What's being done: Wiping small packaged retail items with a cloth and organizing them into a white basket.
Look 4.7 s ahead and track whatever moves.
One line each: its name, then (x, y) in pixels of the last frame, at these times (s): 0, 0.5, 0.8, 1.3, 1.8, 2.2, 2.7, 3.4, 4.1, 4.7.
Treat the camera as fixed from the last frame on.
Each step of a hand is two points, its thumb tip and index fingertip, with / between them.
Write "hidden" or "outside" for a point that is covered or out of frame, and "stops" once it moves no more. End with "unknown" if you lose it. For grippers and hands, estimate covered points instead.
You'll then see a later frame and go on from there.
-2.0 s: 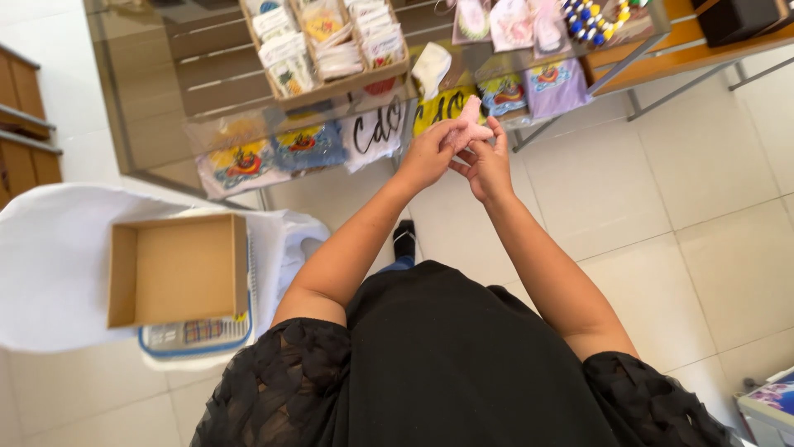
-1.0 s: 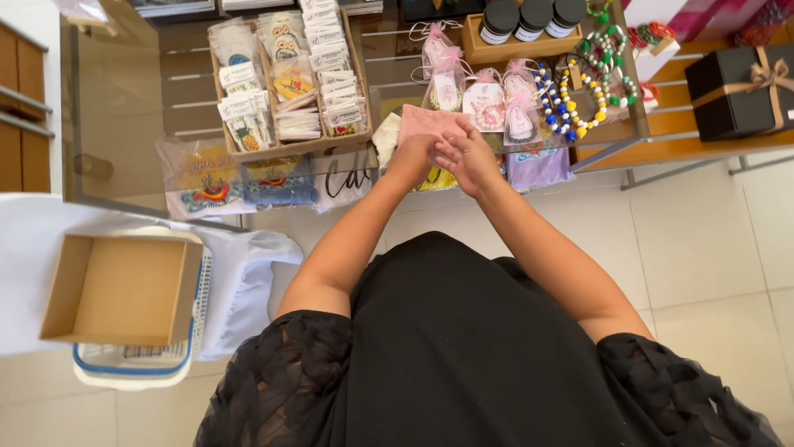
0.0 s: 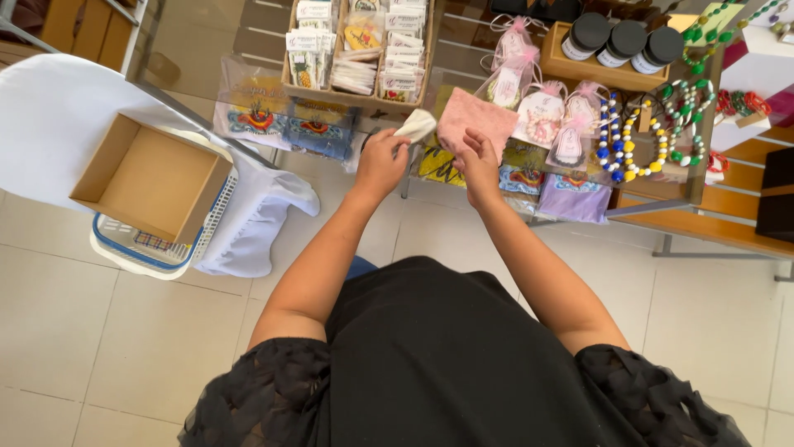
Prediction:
pink cloth: (476, 124) (447, 155) stops
white cloth: (416, 127) (396, 138) (382, 150) (379, 169) (330, 222) (295, 241) (219, 242) (129, 253) (108, 229) (100, 226)
empty cardboard box: (151, 180) (151, 180) (151, 180) (151, 180) (151, 180) (151, 180) (151, 180) (151, 180) (151, 180) (138, 201)
left hand: (404, 149)/(409, 144) (359, 151)/(364, 151) (353, 157)/(364, 147) (349, 181)/(360, 163) (302, 245)/(310, 220) (267, 266)/(272, 240) (186, 278)/(188, 248) (90, 274)/(93, 251) (77, 238)/(82, 217) (67, 234)/(76, 214)
right hand: (462, 151)/(470, 129) (393, 147)/(409, 139) (365, 162)/(376, 156) (364, 180)/(364, 175) (321, 231)/(314, 236) (282, 249)/(276, 257) (196, 256)/(203, 249) (90, 263)/(113, 247) (168, 242)/(190, 239) (162, 243)/(189, 233)

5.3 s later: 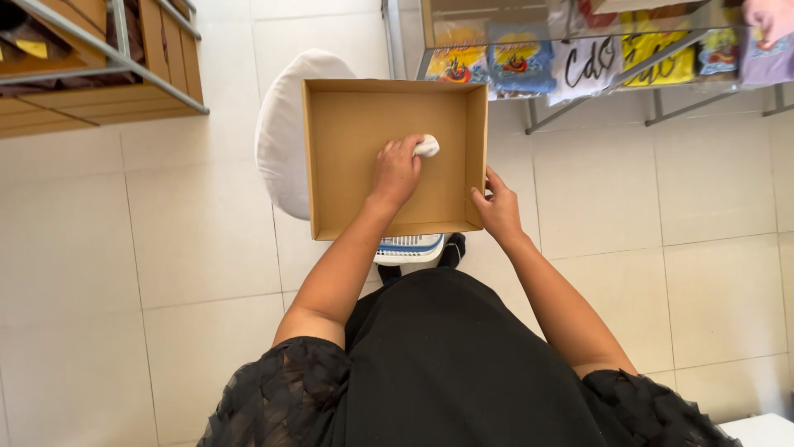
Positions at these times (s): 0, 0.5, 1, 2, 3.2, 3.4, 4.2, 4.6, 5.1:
white cloth: (426, 147) (471, 169) (549, 89) outside outside outside outside outside outside
empty cardboard box: (396, 158) (423, 138) (468, 121) (529, 10) outside outside outside outside outside
left hand: (416, 159)/(423, 140) (457, 168)/(470, 166) (538, 99)/(552, 89) outside outside outside outside outside outside
right hand: (474, 191)/(484, 165) (519, 165)/(527, 134) (585, 132)/(590, 99) (632, 42)/(645, 9) outside outside (555, 10)/(547, 12) (551, 10)/(544, 11) outside

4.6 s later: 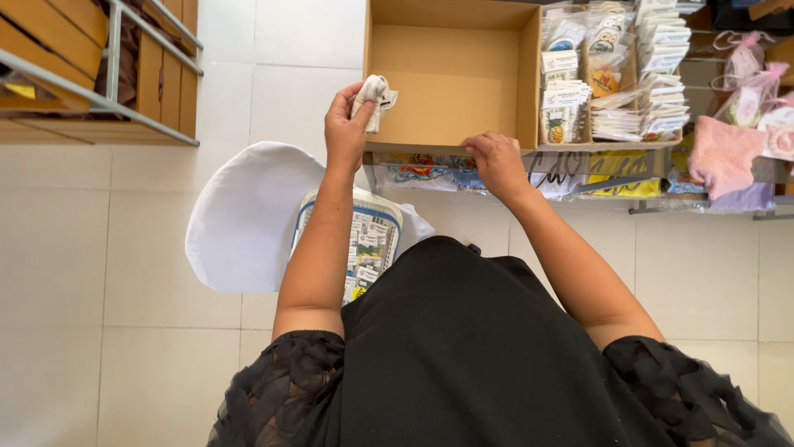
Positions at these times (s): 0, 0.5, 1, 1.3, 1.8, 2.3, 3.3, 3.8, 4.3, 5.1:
pink cloth: (725, 155) (725, 155) (725, 155) (725, 155) (725, 155) (725, 155) (725, 155) (725, 155) (725, 155) (727, 123)
white cloth: (375, 99) (435, 104) (580, 157) (600, 138) (579, 132) (603, 136) (478, 148) (477, 147) (575, 142) (678, 165)
empty cardboard box: (452, 77) (441, 63) (441, 63) (441, 63) (441, 63) (441, 63) (447, 72) (446, 70) (419, 67) (419, 67)
cardboard tray of packaged items: (613, 75) (613, 75) (613, 75) (626, 56) (607, 55) (629, 58) (601, 72) stops
left hand: (370, 104)/(366, 85) (433, 109)/(431, 84) (579, 163)/(590, 141) (597, 144)/(603, 123) (578, 136)/(580, 119) (598, 138)/(605, 120) (471, 146)/(479, 127) (471, 146)/(479, 125) (568, 137)/(576, 117) (674, 155)/(670, 144)
right hand: (470, 149)/(465, 148) (483, 144)/(480, 139) (634, 142)/(631, 131) (625, 131)/(622, 123) (616, 125)/(611, 123) (634, 134)/(627, 128) (530, 123)/(527, 110) (532, 124)/(531, 111) (602, 130)/(601, 123) (700, 156)/(709, 144)

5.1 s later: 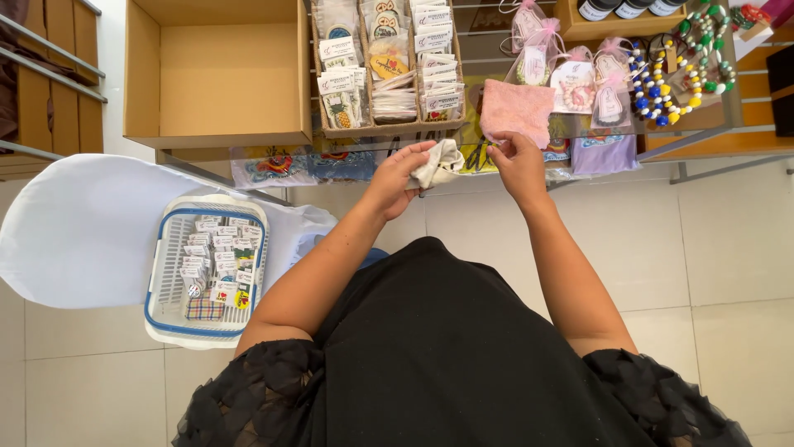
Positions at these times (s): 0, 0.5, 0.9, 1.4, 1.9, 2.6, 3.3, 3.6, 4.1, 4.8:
pink cloth: (516, 114) (516, 110) (499, 93) (395, 147) (281, 219) (218, 267) (230, 322) (248, 319) (206, 350) (118, 397)
white cloth: (438, 164) (432, 161) (435, 171) (357, 182) (248, 238) (195, 283) (251, 371) (231, 392) (158, 377) (41, 405)
left hand: (426, 155)/(431, 143) (420, 154)/(424, 140) (423, 160)/(428, 150) (342, 152)/(344, 134) (232, 207)/(243, 193) (179, 262)/(185, 255) (238, 349)/(247, 322) (217, 372)/(230, 344) (142, 382)/(153, 352) (49, 412)/(31, 404)
right hand: (486, 150)/(493, 138) (498, 136)/(503, 124) (497, 118)/(507, 105) (404, 152)/(405, 137) (278, 235)/(278, 219) (231, 278)/(230, 255) (239, 325)/(258, 290) (269, 327)/(275, 287) (219, 351)/(221, 313) (145, 382)/(140, 375)

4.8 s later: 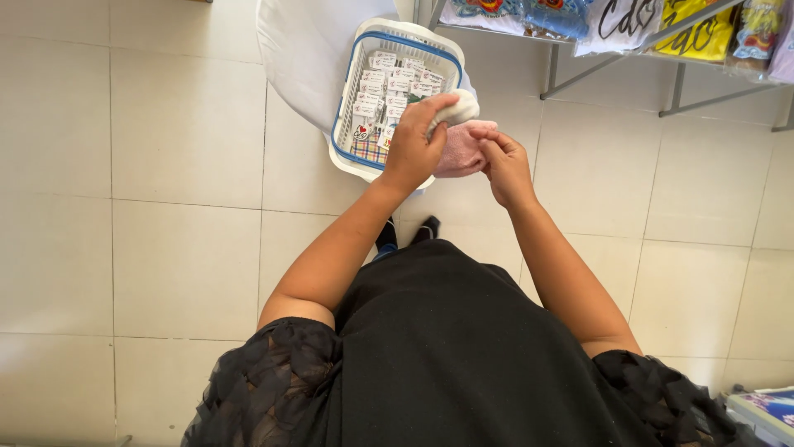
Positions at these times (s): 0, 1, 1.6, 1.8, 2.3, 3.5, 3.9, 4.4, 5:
pink cloth: (463, 148) (474, 144) (451, 137) (427, 130) (391, 132) (377, 142) stops
white cloth: (455, 109) (466, 121) (430, 118) (397, 107) (372, 98) (359, 97) (358, 99) (357, 95) (390, 118)
packet with yellow round tag: hidden hidden hidden hidden hidden (407, 120) (407, 127) (396, 106) (440, 123)
left hand: (445, 127)/(459, 100) (457, 140)/(461, 105) (425, 130)/(423, 114) (392, 116)/(391, 103) (369, 107)/(367, 94) (357, 107)/(356, 97) (355, 108)/(355, 99) (352, 107)/(353, 93) (391, 130)/(399, 109)
right hand: (482, 141)/(476, 134) (477, 128)/(465, 125) (459, 132)/(455, 124) (445, 141)/(457, 106) (404, 138)/(420, 111) (412, 130)/(420, 113) (412, 129)/(416, 129) (408, 108)/(415, 105) (464, 125)/(460, 122)

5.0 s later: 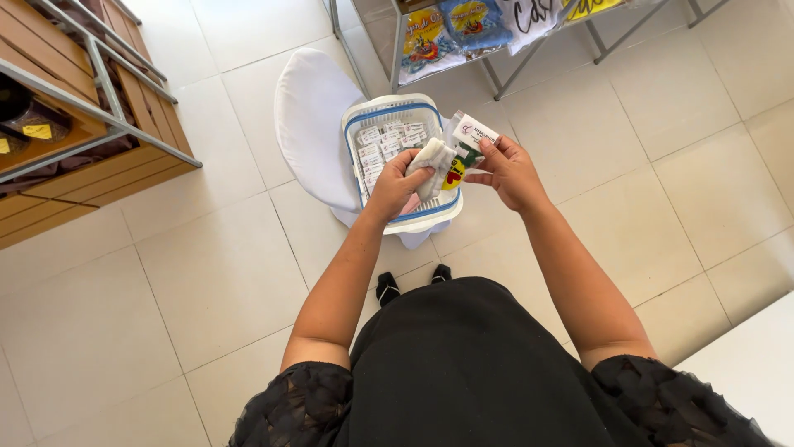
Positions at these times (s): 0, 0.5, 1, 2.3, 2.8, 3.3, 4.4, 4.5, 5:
white cloth: (431, 163) (478, 147) (575, 104) (616, 56) (580, 52) (585, 44) outside outside outside
packet with yellow round tag: (465, 149) (516, 139) (560, 138) (573, 110) (565, 71) (580, 40) outside outside outside
left hand: (435, 170)/(432, 154) (483, 152)/(475, 142) (567, 118)/(573, 91) (591, 65)/(617, 53) (561, 55)/(584, 48) (572, 38)/(587, 41) outside outside outside
right hand: (485, 141)/(479, 141) (520, 147)/(522, 132) (566, 142)/(564, 126) (581, 111)/(577, 96) (577, 76)/(570, 61) (592, 47)/(586, 35) outside outside outside

